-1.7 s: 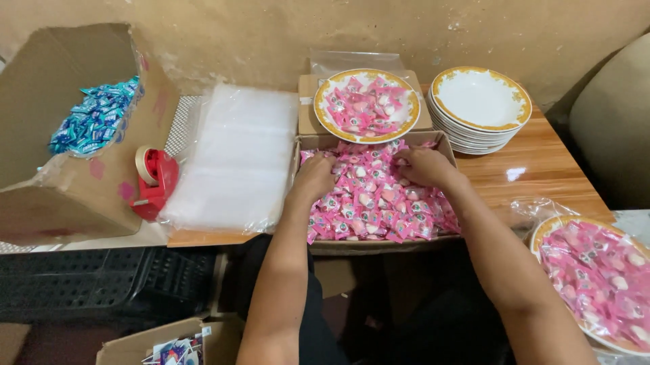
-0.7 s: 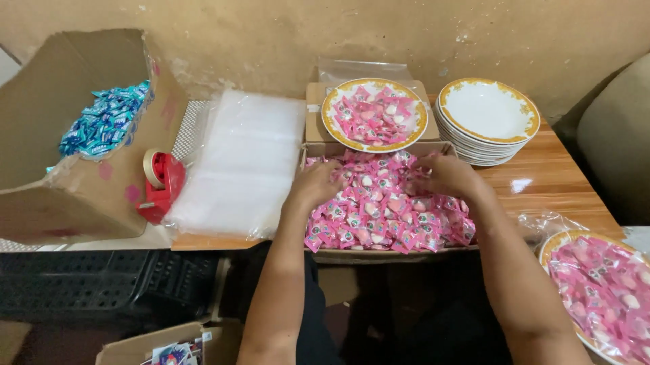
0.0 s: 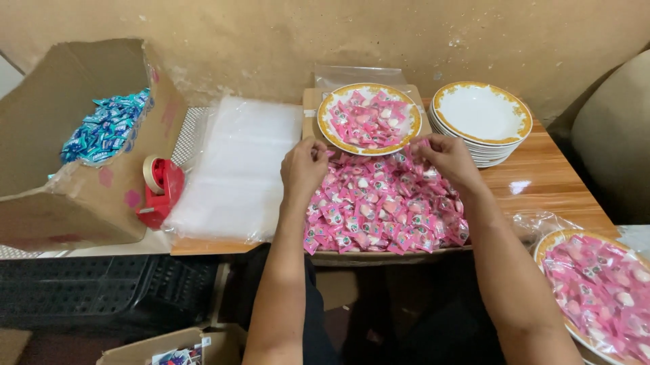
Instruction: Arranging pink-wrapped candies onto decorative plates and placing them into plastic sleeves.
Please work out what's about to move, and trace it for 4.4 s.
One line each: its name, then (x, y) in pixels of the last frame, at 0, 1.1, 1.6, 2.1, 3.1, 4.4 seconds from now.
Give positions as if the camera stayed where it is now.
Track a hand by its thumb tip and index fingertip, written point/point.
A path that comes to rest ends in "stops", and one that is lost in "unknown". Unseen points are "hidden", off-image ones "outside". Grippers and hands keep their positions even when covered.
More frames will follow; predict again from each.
left hand: (325, 157)/(327, 152) (330, 167)/(327, 165) (345, 159)/(349, 147) (343, 174)/(346, 166) (343, 177)/(346, 170) (335, 178)/(338, 170)
right hand: (416, 152)/(409, 140) (418, 177)/(416, 171) (359, 145)/(356, 135) (350, 131)/(356, 113) (368, 124)/(367, 122) (400, 140)/(397, 137)

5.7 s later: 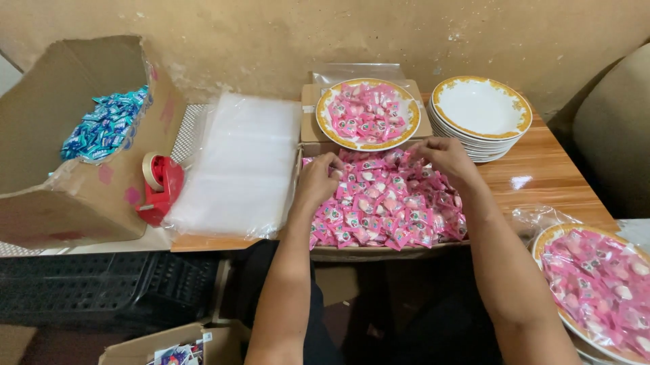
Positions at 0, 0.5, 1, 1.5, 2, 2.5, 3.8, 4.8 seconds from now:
left hand: (338, 176)/(342, 171) (331, 155)/(336, 143) (336, 183)/(341, 175) (327, 145)/(333, 133) (326, 176)/(329, 157) (328, 167)/(331, 167) (323, 155)/(338, 144) (345, 179)/(340, 172)
right hand: (412, 151)/(407, 149) (405, 153)/(402, 144) (398, 181)/(397, 173) (411, 129)/(415, 117) (405, 169)/(400, 153) (404, 165)/(404, 156) (351, 137)/(351, 128) (398, 178)/(400, 167)

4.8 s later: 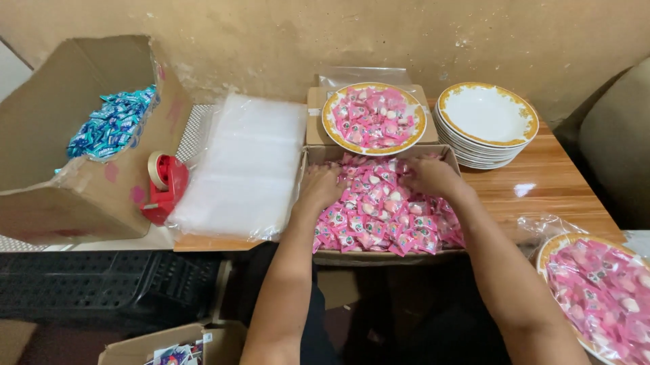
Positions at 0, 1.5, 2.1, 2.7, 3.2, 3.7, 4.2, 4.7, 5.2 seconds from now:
left hand: (349, 182)/(344, 174) (338, 184)/(339, 173) (345, 139)/(344, 135) (345, 180)/(346, 164) (339, 177)/(335, 170) (356, 139)/(351, 112) (343, 198)/(346, 187) (334, 177)/(338, 174) (352, 127)/(354, 121)
right hand: (403, 181)/(406, 170) (417, 178)/(424, 175) (417, 150)/(410, 137) (403, 187)/(404, 173) (408, 182)/(407, 169) (405, 129)/(418, 108) (413, 189)/(410, 179) (419, 171)/(418, 162) (406, 132)/(400, 115)

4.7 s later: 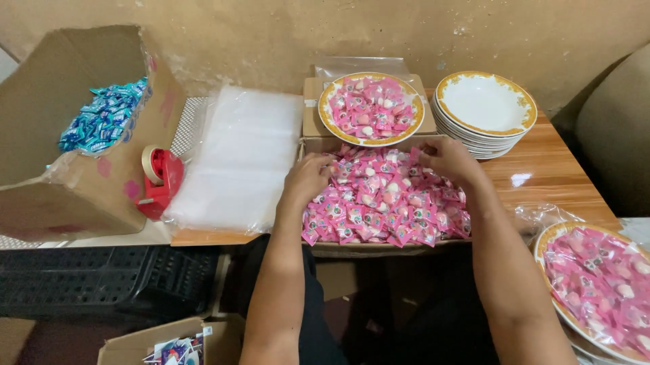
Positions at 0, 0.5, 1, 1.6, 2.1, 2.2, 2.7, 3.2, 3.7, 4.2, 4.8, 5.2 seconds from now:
left hand: (330, 169)/(335, 167) (349, 118)/(351, 112) (334, 156)/(337, 146) (346, 177)/(350, 167) (341, 175)/(341, 170) (337, 169)/(335, 165) (344, 149)/(346, 142) (342, 180)/(347, 169) (343, 154)/(347, 151) (329, 147)/(336, 146) (325, 170)/(329, 161) (360, 123)/(361, 103)
right hand: (417, 162)/(415, 153) (403, 123)/(396, 105) (354, 118)/(359, 105) (399, 148)/(400, 143) (393, 175)/(390, 166) (399, 171)/(396, 160) (411, 147)/(407, 139) (401, 175)/(400, 172) (410, 151)/(403, 152) (419, 155)/(412, 148) (412, 170)/(409, 167) (411, 131)/(403, 115)

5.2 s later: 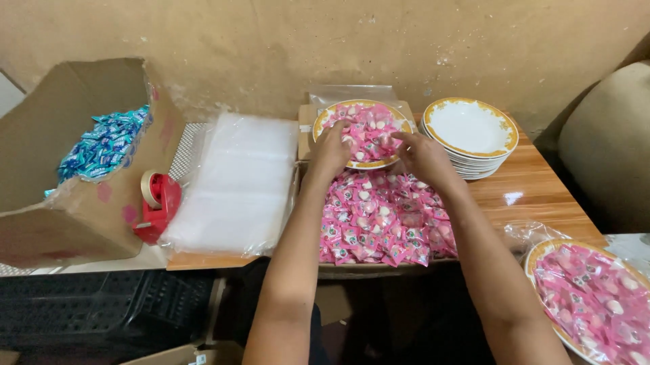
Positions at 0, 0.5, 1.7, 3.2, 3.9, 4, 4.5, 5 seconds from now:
left hand: (351, 146)/(352, 128) (329, 181)/(329, 166) (328, 188)/(332, 178) (349, 210)/(350, 193) (352, 148)/(351, 130) (348, 141)/(351, 119) (336, 199)/(337, 190) (323, 171)/(322, 169)
right hand: (399, 153)/(392, 138) (350, 148)/(351, 144) (332, 145)/(336, 132) (376, 198)/(367, 185) (392, 133)/(394, 114) (393, 119)/(396, 104) (385, 201)/(380, 189) (398, 173)/(395, 166)

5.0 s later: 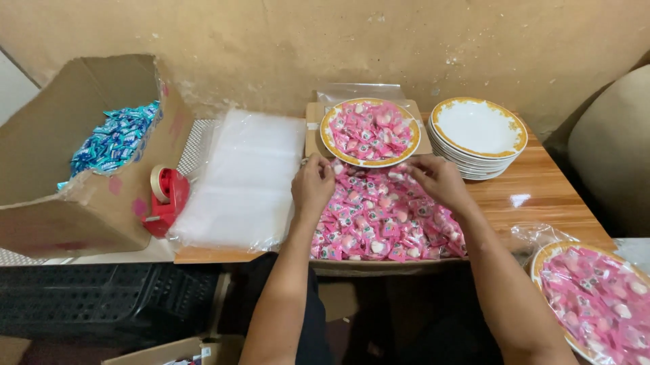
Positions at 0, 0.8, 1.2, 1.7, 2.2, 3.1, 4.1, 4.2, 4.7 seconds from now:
white plate with gold rim: (370, 132) (370, 132) (370, 132) (371, 129) (377, 122) (377, 112) (371, 120) stops
clear plastic sleeve: (360, 92) (360, 92) (360, 92) (360, 92) (365, 88) (370, 119) (371, 158) stops
left hand: (330, 170)/(329, 168) (346, 135)/(346, 123) (340, 128)/(340, 125) (330, 134)/(329, 124) (336, 139)/(339, 135) (332, 149)/(342, 134) (333, 209)/(340, 201) (334, 209)/(340, 202) (319, 145)/(314, 144)
right hand: (405, 174)/(402, 166) (352, 147)/(358, 131) (348, 135)/(353, 119) (410, 128)/(420, 127) (407, 140)/(418, 127) (396, 135)/(409, 130) (378, 175)/(387, 148) (385, 199)/(383, 176) (432, 134)/(432, 133)

